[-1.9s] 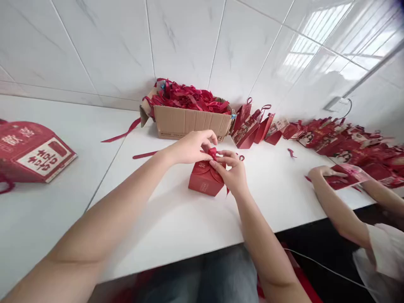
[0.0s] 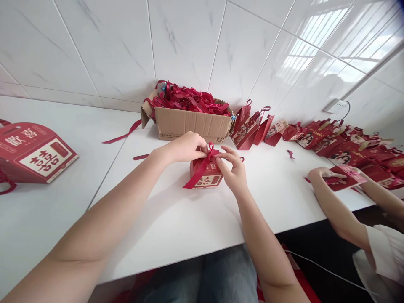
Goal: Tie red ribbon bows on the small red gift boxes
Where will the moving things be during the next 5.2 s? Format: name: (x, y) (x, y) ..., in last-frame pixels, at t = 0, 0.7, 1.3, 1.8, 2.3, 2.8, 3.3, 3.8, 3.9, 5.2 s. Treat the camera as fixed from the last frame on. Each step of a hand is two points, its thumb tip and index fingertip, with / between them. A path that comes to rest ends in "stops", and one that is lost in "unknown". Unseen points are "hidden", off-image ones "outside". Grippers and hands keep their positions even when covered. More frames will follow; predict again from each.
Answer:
small red gift box: (206, 172) (207, 172) (211, 178) stops
red satin ribbon: (210, 157) (211, 156) (215, 160) (214, 159) (215, 160) (212, 163) (211, 164) stops
left hand: (206, 155)/(205, 160) (208, 157)/(207, 159) (212, 162)/(210, 164) (211, 162)/(211, 164) (212, 161)/(210, 164) (209, 159)/(208, 161) (205, 158)/(203, 159) (204, 158)/(201, 158) (204, 158)/(201, 158) (210, 159)/(212, 158)
right hand: (218, 160)/(214, 157) (226, 164)/(223, 159) (222, 160)/(220, 156) (229, 173)/(225, 167) (226, 157)/(229, 139) (222, 162)/(221, 159) (223, 166)/(214, 161) (224, 171)/(210, 172) (224, 173)/(210, 175) (221, 167)/(213, 163)

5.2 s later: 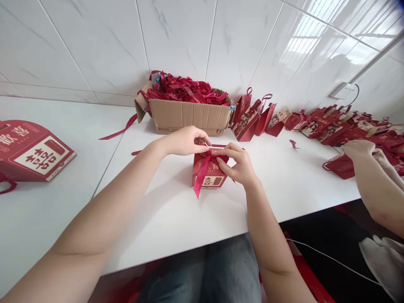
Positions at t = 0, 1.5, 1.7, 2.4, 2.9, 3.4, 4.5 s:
small red gift box: (210, 171) (208, 170) (208, 170) (208, 171) (213, 169) (207, 163) (206, 161)
red satin ribbon: (208, 157) (206, 158) (207, 158) (207, 157) (219, 155) (211, 147) (208, 149)
left hand: (208, 151)/(210, 150) (205, 148)/(203, 151) (205, 148)/(203, 151) (204, 149)/(202, 151) (223, 156)/(216, 157) (216, 144)/(208, 150) (211, 131)/(204, 141)
right hand: (219, 159)/(211, 155) (218, 162)/(209, 158) (218, 163)/(209, 159) (225, 164)/(225, 157) (227, 150)/(233, 140) (221, 149)/(220, 149) (240, 151)/(227, 168)

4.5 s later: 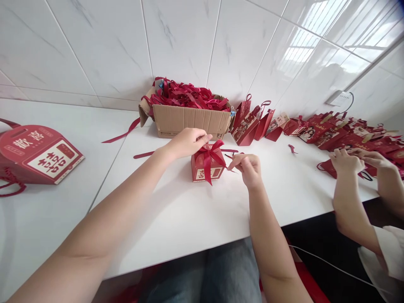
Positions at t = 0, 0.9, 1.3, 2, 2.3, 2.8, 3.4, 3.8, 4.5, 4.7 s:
small red gift box: (208, 165) (209, 171) (209, 172) (209, 172) (210, 172) (210, 172) (208, 171) (208, 171) (208, 172) (211, 175)
red satin ribbon: (210, 153) (215, 156) (214, 158) (213, 157) (212, 157) (213, 158) (214, 155) (213, 156) (214, 158) (214, 162)
left hand: (213, 136)/(206, 146) (210, 150)/(207, 150) (207, 158)/(213, 152) (206, 154)/(204, 153) (206, 153)/(209, 153) (205, 153)/(201, 153) (204, 151)/(198, 152) (204, 152)/(198, 154) (204, 155)/(198, 155) (209, 155)/(207, 150)
right hand: (242, 156)/(229, 172) (229, 156)/(228, 147) (227, 156)/(223, 154) (224, 155)/(222, 156) (225, 152)/(224, 159) (223, 151)/(229, 163) (223, 151)/(227, 161) (223, 152)/(227, 162) (226, 151)/(227, 161) (226, 149)/(225, 160)

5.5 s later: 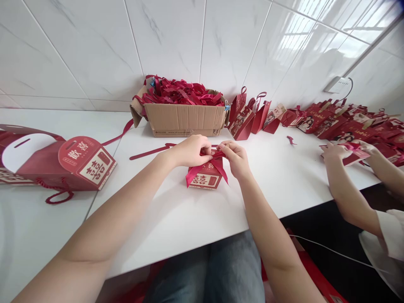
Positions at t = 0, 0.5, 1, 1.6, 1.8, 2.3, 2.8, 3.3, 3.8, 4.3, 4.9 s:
small red gift box: (205, 173) (207, 169) (213, 155) (262, 142) (264, 148) stops
red satin ribbon: (213, 158) (209, 156) (217, 142) (263, 133) (270, 138) stops
small red gift box: (69, 164) (69, 164) (69, 164) (69, 164) (69, 164) (75, 173) (182, 180) (188, 164) (180, 164) (182, 168) (185, 173)
left hand: (210, 157)/(206, 160) (208, 143)/(204, 146) (182, 160)/(180, 155) unknown
right hand: (221, 145)/(223, 156) (228, 139)/(220, 146) (217, 160)/(229, 128) (246, 143)/(276, 136) (230, 145)/(248, 130) (225, 149)/(237, 133) (219, 148)/(221, 142) (205, 157)/(204, 152) (200, 162)/(203, 146) (197, 167)/(198, 167) (198, 164)/(195, 154)

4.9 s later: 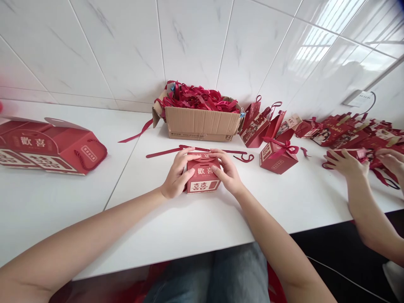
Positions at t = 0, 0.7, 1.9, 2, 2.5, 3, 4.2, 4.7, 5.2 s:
small red gift box: (203, 174) (193, 164) (198, 167) (199, 168) (198, 171) (203, 170) (204, 172) (202, 168) (202, 168)
red satin ribbon: hidden hidden (240, 179) (246, 170) (234, 176) (232, 174) (231, 177) (216, 156) (216, 149)
left hand: (193, 168)/(200, 158) (192, 163)/(194, 152) (195, 170)/(194, 149) (196, 174)/(193, 147) (197, 179)/(190, 151) (197, 167)/(201, 160) (210, 161)/(216, 160) (194, 127)/(198, 127) (196, 127)/(202, 123)
right hand: (212, 166)/(210, 156) (204, 116)/(203, 118) (262, 193)/(256, 190) (267, 181)/(264, 180) (248, 142)/(249, 158) (236, 165)/(246, 181) (232, 161)/(243, 174) (231, 147)/(228, 165) (205, 127)/(212, 138)

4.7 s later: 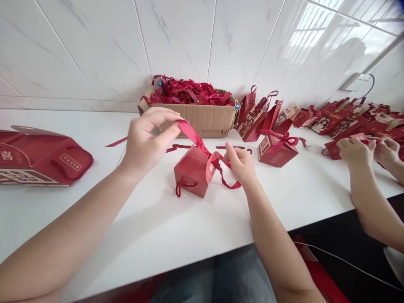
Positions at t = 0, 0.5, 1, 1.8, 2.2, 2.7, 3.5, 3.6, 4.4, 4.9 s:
small red gift box: (195, 172) (195, 172) (192, 170) (192, 172) (193, 171) (193, 173) (193, 171) (193, 171) (201, 176) (210, 173)
red satin ribbon: (210, 156) (207, 149) (212, 156) (213, 159) (213, 159) (213, 159) (211, 158) (210, 156) (206, 149) (198, 148)
left hand: (182, 126)/(187, 126) (183, 126)/(189, 121) (185, 147)/(184, 143) (185, 142)/(188, 146) (187, 145)/(186, 150) (188, 147)/(185, 152) (178, 132)/(174, 136) (163, 116)/(164, 120) (156, 99)/(153, 104) (198, 178)/(193, 180)
right hand: (226, 144)/(225, 164) (190, 126)/(202, 138) (195, 147)/(203, 154) (187, 146)/(196, 154) (191, 146)/(194, 155) (192, 150)/(195, 158) (191, 136)/(197, 145) (194, 134)/(191, 137) (208, 143)/(219, 146) (221, 139)/(228, 145)

